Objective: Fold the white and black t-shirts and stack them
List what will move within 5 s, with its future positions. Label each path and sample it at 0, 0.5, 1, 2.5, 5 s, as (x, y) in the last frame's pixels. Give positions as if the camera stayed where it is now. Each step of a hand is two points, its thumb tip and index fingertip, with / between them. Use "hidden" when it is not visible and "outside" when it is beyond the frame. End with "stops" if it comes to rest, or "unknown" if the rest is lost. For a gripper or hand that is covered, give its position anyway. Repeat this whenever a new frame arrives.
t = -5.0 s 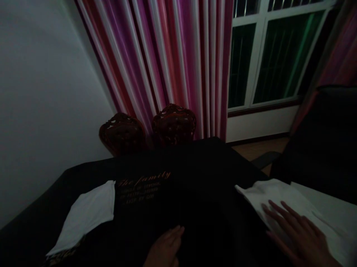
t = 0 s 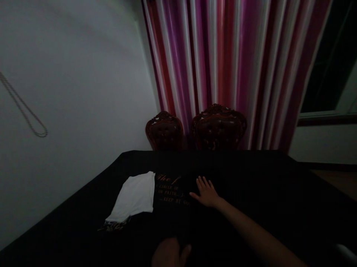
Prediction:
black t-shirt with round Chanel logo: (215, 222) (207, 215) (212, 224) outside hidden
left hand: (182, 231)/(178, 237) (187, 182)/(180, 179) (194, 172)/(191, 173) outside (147, 210)/(141, 203)

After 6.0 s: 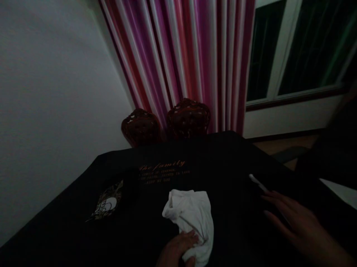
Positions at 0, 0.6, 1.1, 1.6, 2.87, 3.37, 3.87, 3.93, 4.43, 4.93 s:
white t-shirt with blue print: (192, 219) (195, 222) (205, 237) (205, 232) (186, 248) (187, 143) (177, 155) (181, 160) (195, 174) (196, 175)
left hand: (194, 261)/(196, 243) (205, 220)/(205, 223) (188, 232)/(196, 230) (208, 245)/(208, 241) (119, 206)/(122, 207) (41, 109)/(48, 122) (114, 114)/(116, 123) (130, 123)/(131, 130) (167, 157)/(164, 157) (170, 155)/(170, 154)
right hand: (271, 213)/(266, 202) (217, 226)/(210, 223) (208, 232)/(205, 226) (208, 246)/(205, 243) (238, 202)/(239, 199) unknown

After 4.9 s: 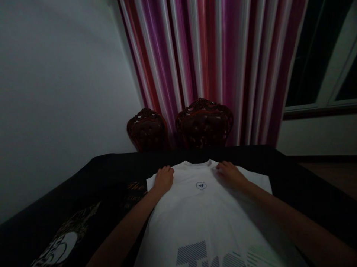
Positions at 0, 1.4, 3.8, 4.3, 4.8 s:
white t-shirt with blue print: (209, 221) (208, 222) (208, 248) (193, 256) (200, 248)

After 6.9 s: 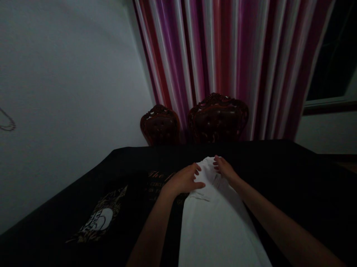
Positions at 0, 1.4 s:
white t-shirt with blue print: (215, 219) outside
left hand: (206, 189)/(203, 174) (208, 230)/(209, 204)
right hand: (216, 158)/(212, 161) (216, 201)/(213, 180)

